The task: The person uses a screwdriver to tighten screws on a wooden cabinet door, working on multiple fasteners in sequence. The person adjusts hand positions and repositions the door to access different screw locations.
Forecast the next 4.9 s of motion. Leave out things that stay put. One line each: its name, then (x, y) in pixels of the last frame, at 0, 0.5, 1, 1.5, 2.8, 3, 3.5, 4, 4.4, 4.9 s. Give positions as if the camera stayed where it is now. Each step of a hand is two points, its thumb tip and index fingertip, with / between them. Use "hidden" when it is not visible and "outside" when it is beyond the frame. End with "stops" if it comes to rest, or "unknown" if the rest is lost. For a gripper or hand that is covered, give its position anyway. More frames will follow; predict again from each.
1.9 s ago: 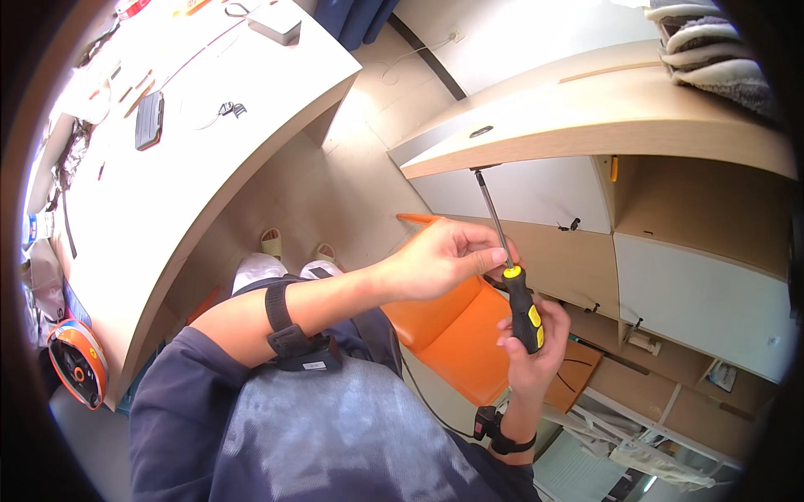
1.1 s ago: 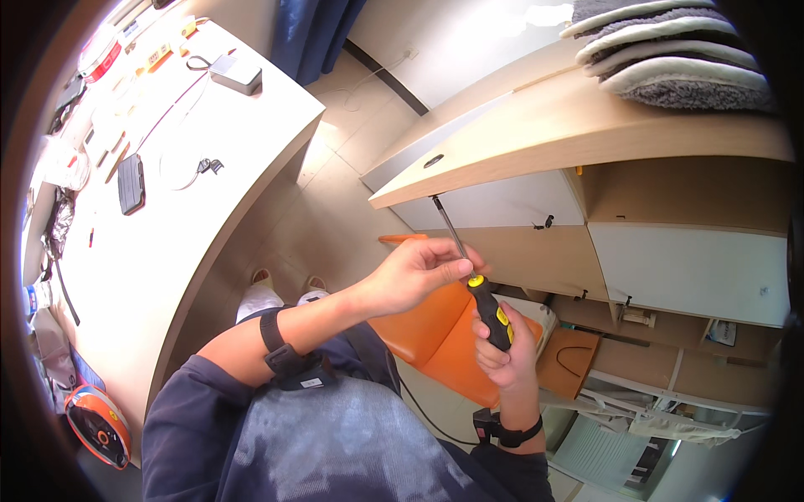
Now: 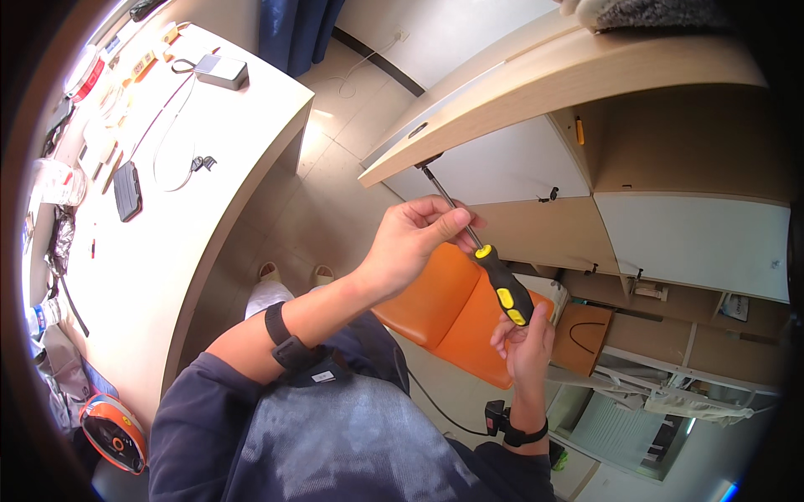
black and yellow screwdriver: (486, 256) (486, 260) (483, 265) (482, 269) (471, 274) (471, 274) (468, 272) (470, 276) (471, 276) (475, 281)
left hand: (462, 210)/(469, 227) (462, 211)/(461, 222) (460, 206)/(467, 215) (456, 204)/(461, 215) (439, 194)/(463, 193) (439, 201)/(458, 204) (444, 193)/(450, 205) (435, 180)/(458, 163) (422, 181)/(449, 168) (433, 189)/(458, 175)
right hand: (538, 305)/(503, 321) (506, 321)/(495, 313) (524, 306)/(499, 312) (498, 311)/(490, 307) (474, 308)/(481, 293) (476, 307)/(479, 293) (467, 305)/(472, 280) (471, 300)/(473, 279) (472, 302)/(472, 278) (475, 304)/(475, 285)

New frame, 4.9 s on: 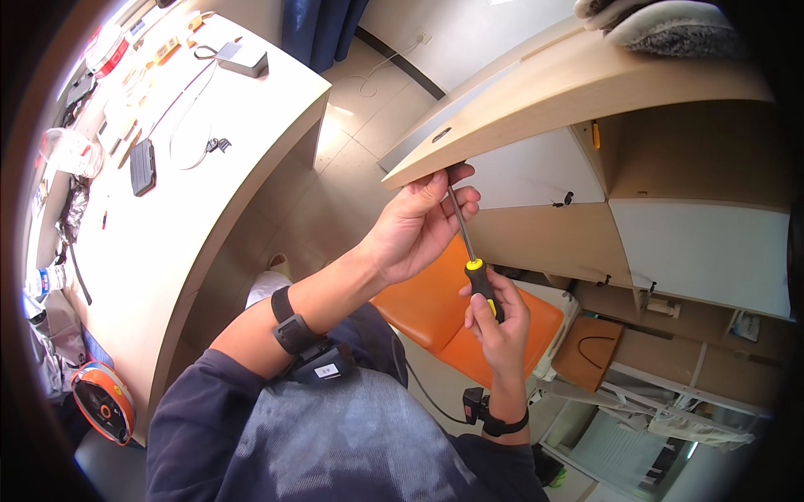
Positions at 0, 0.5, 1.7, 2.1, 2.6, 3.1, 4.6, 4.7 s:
black and yellow screwdriver: (475, 269) (477, 263) (476, 251) (471, 253) (477, 251) (473, 251) (463, 255) (462, 254)
left hand: (433, 168)/(460, 157) (430, 170)/(452, 156) (452, 183)/(460, 196) (450, 191)/(456, 201) (455, 190)/(466, 200) (454, 187)/(457, 198) (443, 183)/(446, 192) (442, 182)/(444, 190)
right hand: (475, 296)/(477, 277) (475, 303)/(497, 277) (523, 288)/(479, 299) (510, 301)/(483, 287) (524, 289)/(474, 307) (507, 297)/(483, 296) (492, 310)/(461, 315) (501, 305)/(458, 320)

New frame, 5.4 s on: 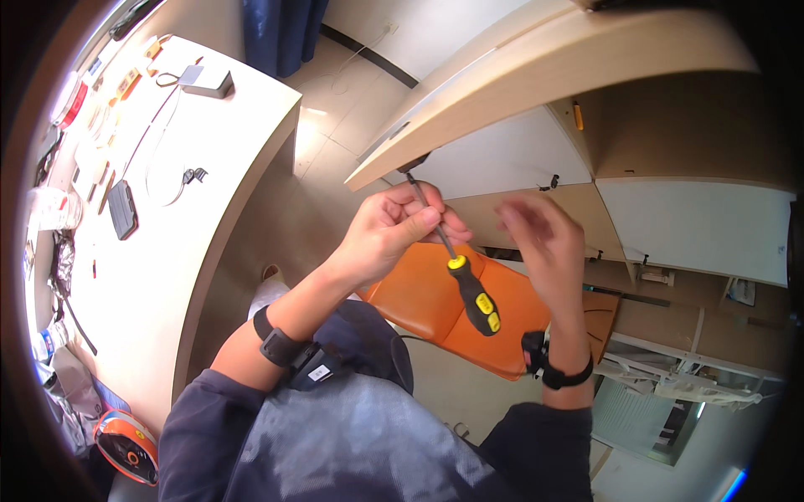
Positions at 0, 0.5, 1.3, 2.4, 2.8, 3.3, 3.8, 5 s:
left hand: (435, 207)/(441, 215) (432, 208)/(435, 215) (433, 216)/(433, 222) (435, 205)/(441, 205) (426, 199)/(443, 194) (430, 191)/(442, 200) (430, 196)/(440, 204) (422, 194)/(443, 203)
right hand: (508, 212)/(503, 201) (447, 155)/(443, 154) (572, 121)/(573, 132) (461, 307)/(491, 274) (494, 275)/(467, 286) (488, 296)/(486, 284) (474, 320)/(477, 289) (483, 292)/(450, 305)

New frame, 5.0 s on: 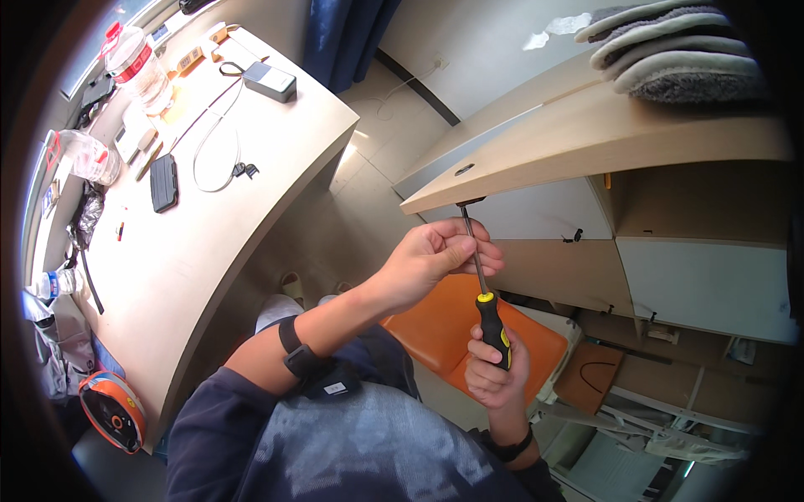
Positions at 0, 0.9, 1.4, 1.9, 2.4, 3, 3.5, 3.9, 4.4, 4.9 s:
left hand: (473, 231)/(488, 241) (467, 231)/(483, 235) (467, 226)/(478, 236) (476, 232)/(482, 240) (472, 232)/(483, 241) (481, 236)/(494, 237) (479, 230)/(494, 232) (471, 229)/(498, 226) (480, 224)/(491, 227) (481, 226)/(498, 232)
right hand: (506, 324)/(478, 331) (508, 325)/(480, 332) (510, 337)/(505, 327) (486, 346)/(507, 328) (522, 329)/(485, 330) (534, 323)/(491, 334) (512, 337)/(493, 329) (515, 329)/(484, 343) (506, 343)/(510, 319) (525, 323)/(490, 333)

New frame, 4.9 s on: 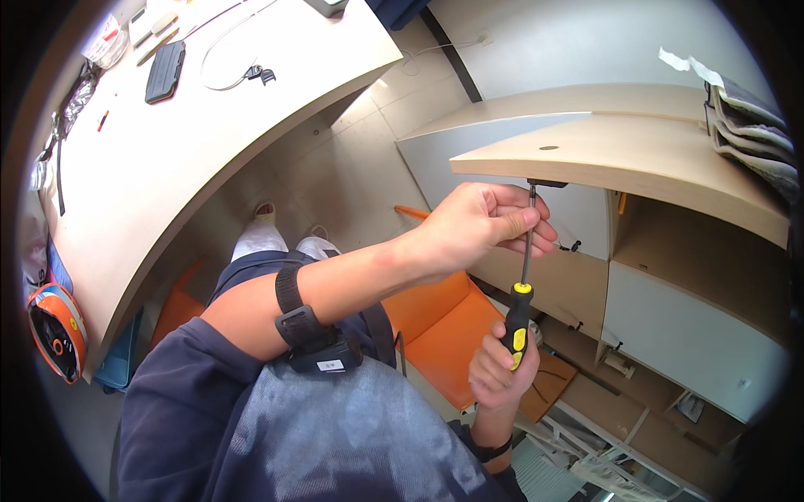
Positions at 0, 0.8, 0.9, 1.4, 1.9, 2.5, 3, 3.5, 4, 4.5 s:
left hand: (542, 208)/(548, 220) (544, 204)/(544, 216) (543, 205)/(541, 216) (547, 206)/(551, 219) (538, 203)/(536, 212) (538, 220)/(527, 226) (540, 217)/(536, 225) (537, 218)/(543, 226) (534, 216)/(528, 225) (530, 229)/(532, 233)
right hand: (532, 322)/(500, 324) (537, 328)/(494, 329) (529, 339)/(496, 321) (541, 327)/(500, 340) (518, 332)/(495, 326) (506, 336)/(492, 321) (524, 340)/(506, 317) (524, 318)/(502, 335) (502, 345)/(480, 330) (545, 319)/(518, 305)

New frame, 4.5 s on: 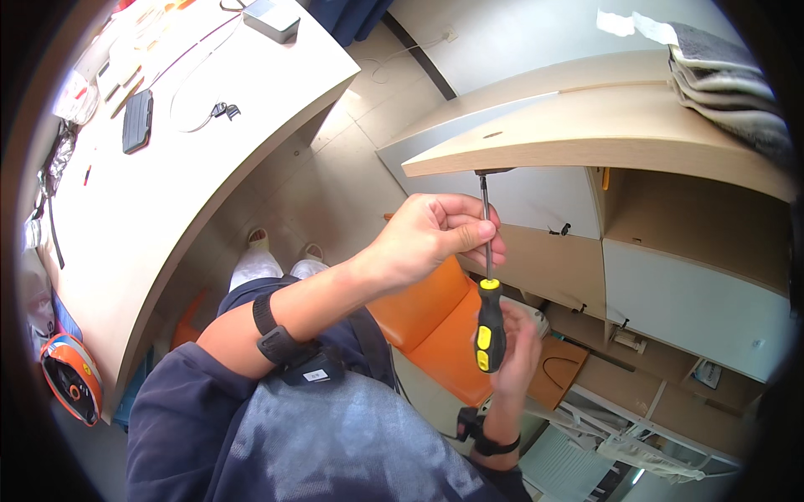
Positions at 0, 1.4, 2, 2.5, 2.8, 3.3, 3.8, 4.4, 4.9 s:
right hand: (529, 312)/(500, 300) (500, 188)/(501, 192) (511, 181)/(507, 198) (502, 186)/(504, 196) (502, 180)/(503, 184) (526, 193)/(528, 195) (599, 185)/(599, 188) (672, 217)/(657, 230) outside

